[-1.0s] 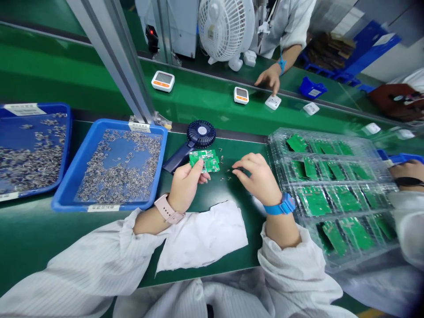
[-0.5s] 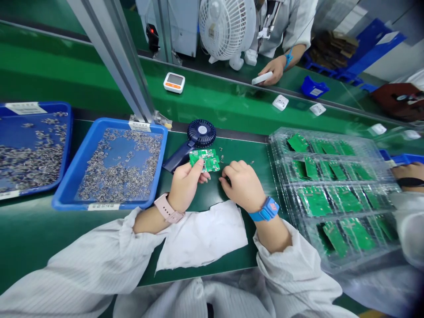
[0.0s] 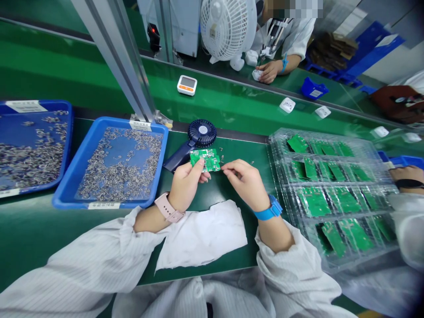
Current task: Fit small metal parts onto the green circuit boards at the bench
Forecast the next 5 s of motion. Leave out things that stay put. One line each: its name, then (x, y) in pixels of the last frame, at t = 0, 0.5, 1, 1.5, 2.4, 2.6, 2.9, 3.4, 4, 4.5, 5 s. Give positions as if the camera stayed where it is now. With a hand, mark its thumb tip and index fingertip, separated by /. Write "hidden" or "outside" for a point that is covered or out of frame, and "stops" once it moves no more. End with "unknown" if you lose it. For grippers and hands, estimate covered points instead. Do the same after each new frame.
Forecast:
green circuit board: (205, 160) (205, 161) (205, 160) (204, 162) (206, 162) (210, 166) (218, 175) (354, 249) (328, 241) stops
green circuit board: (334, 238) (334, 238) (334, 238) (334, 238) (334, 238) (334, 238) (334, 238) (336, 239) (338, 240) (289, 224) (222, 156)
left hand: (205, 158)/(208, 174) (205, 158)/(208, 174) (204, 158)/(208, 174) (203, 157)/(207, 172) (208, 163)/(210, 177) (211, 166)/(210, 182) (219, 174)/(215, 192) (215, 171)/(223, 189) (218, 173)/(223, 189) (218, 175)/(223, 189) (212, 167)/(219, 187)
right hand: (226, 171)/(221, 171) (222, 165)/(220, 164) (222, 166)/(219, 167) (221, 168)/(217, 169) (224, 169)/(219, 172) (221, 178)/(218, 180) (228, 192)/(227, 192) (359, 267)/(357, 273) (340, 240)/(338, 238) (314, 230)/(308, 229) (224, 169)/(226, 168)

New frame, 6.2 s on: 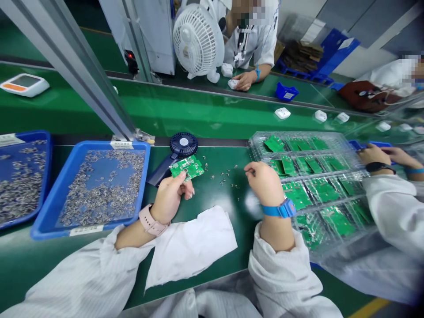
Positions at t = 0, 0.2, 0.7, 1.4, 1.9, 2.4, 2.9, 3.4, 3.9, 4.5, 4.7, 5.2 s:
left hand: (187, 172)/(191, 192) (187, 172)/(191, 192) (188, 172)/(192, 192) (195, 177)/(198, 196) stops
right hand: (248, 173)/(242, 172) (245, 183)/(242, 183) (242, 186)/(238, 189) (216, 177)/(214, 177) (210, 176)/(208, 179) (209, 179)/(203, 184) (208, 178)/(203, 184) (207, 177)/(203, 181) (206, 177)/(204, 179) (208, 177)/(202, 184) stops

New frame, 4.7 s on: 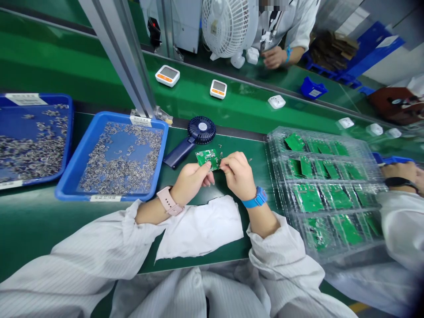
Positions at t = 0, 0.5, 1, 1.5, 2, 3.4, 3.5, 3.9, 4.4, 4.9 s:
right hand: (224, 164)/(220, 170) (222, 164)/(218, 170) (240, 160)/(237, 156) (230, 164)/(226, 163) (232, 168)/(228, 167) (230, 163)/(226, 164) (231, 163)/(226, 165) (230, 164)/(224, 167) (226, 164)/(221, 167) (230, 163)/(226, 164)

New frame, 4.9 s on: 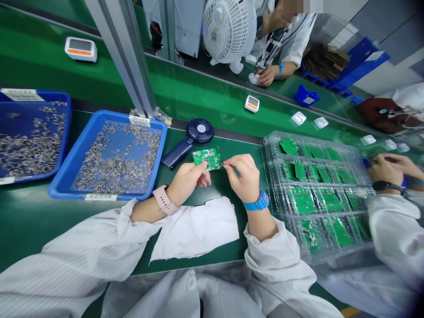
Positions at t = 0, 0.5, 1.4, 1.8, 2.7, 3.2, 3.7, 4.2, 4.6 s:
green circuit board: (207, 159) (206, 160) (230, 174) (335, 241) (316, 236) stops
green circuit board: hidden hidden (307, 202) (307, 202) (307, 202) (307, 202) (307, 202) (335, 216) (213, 160)
left hand: (209, 161)/(209, 182) (206, 160)/(208, 180) (212, 170)/(215, 188) (217, 170)/(219, 190) (218, 171)/(218, 190) (217, 174)/(217, 189) (218, 174)/(217, 188) (218, 173)/(218, 189) (208, 164)/(210, 183)
right hand: (227, 165)/(223, 166) (223, 168)/(218, 169) (243, 185)/(238, 186) (348, 252)/(346, 256) (329, 245)/(322, 240) (326, 243)/(311, 229) (325, 218)/(319, 216) (325, 207)/(323, 209) (224, 176)/(219, 177)

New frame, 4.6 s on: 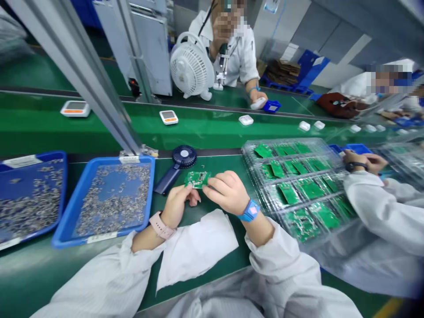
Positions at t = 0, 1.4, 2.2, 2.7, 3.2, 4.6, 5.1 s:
green circuit board: (197, 179) (209, 186) (196, 180) (197, 180) (197, 181) (170, 169) (190, 177)
white cloth: (197, 247) (197, 247) (197, 247) (197, 247) (197, 247) (196, 254) (192, 216)
left hand: (193, 183)/(199, 199) (202, 193)/(203, 210) (194, 180)/(196, 204) (195, 181)/(197, 204) (196, 182)/(199, 204) (169, 173)/(183, 188) (189, 179)/(198, 198)
right hand: (207, 190)/(203, 192) (219, 181)/(214, 171) (236, 186)/(230, 185) (231, 187)/(228, 191) (234, 186)/(230, 183) (210, 232)/(209, 232) (210, 204)/(209, 201)

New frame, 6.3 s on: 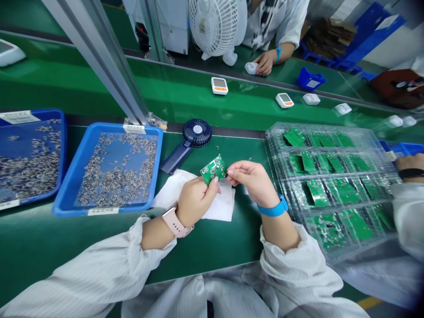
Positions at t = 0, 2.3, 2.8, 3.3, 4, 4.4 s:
green circuit board: (213, 170) hidden hidden hidden (208, 163) (208, 163)
right hand: (227, 172)/(228, 173) (100, 170)/(97, 172) (113, 169)/(112, 172) (158, 156)/(171, 147) (239, 155)/(235, 153) (239, 155)/(233, 147)

